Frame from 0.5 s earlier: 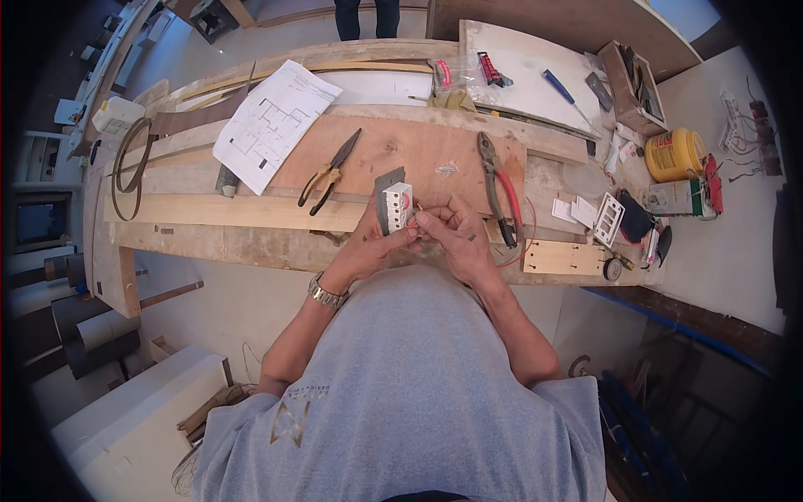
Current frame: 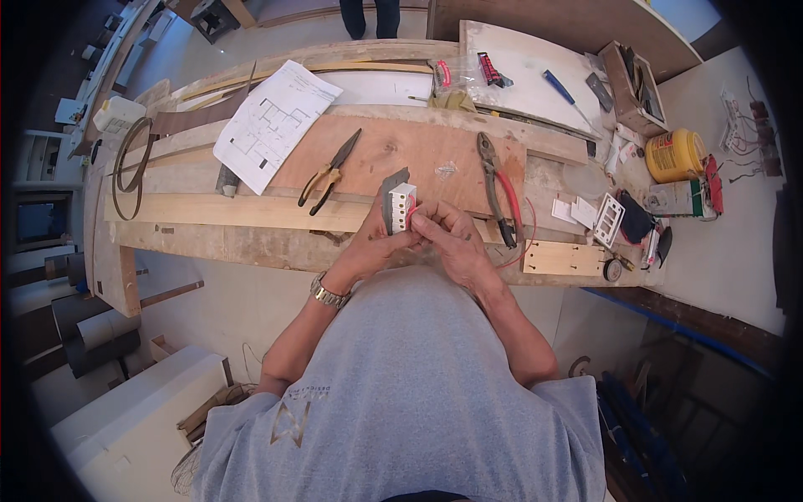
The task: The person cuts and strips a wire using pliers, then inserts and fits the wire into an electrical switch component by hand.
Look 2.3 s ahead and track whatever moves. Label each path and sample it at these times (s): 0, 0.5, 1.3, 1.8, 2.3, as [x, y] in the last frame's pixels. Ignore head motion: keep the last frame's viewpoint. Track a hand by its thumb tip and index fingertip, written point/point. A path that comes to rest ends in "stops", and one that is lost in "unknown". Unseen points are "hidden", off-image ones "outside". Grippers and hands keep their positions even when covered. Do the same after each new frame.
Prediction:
white electrical switch with grey mounting plate: [398, 206] [377, 200] [383, 200] [384, 199] [389, 198]
left hand: [417, 232]/[411, 194] [401, 218]/[397, 179] [409, 210]/[407, 187] [414, 214]/[408, 186] [417, 207]/[410, 186]

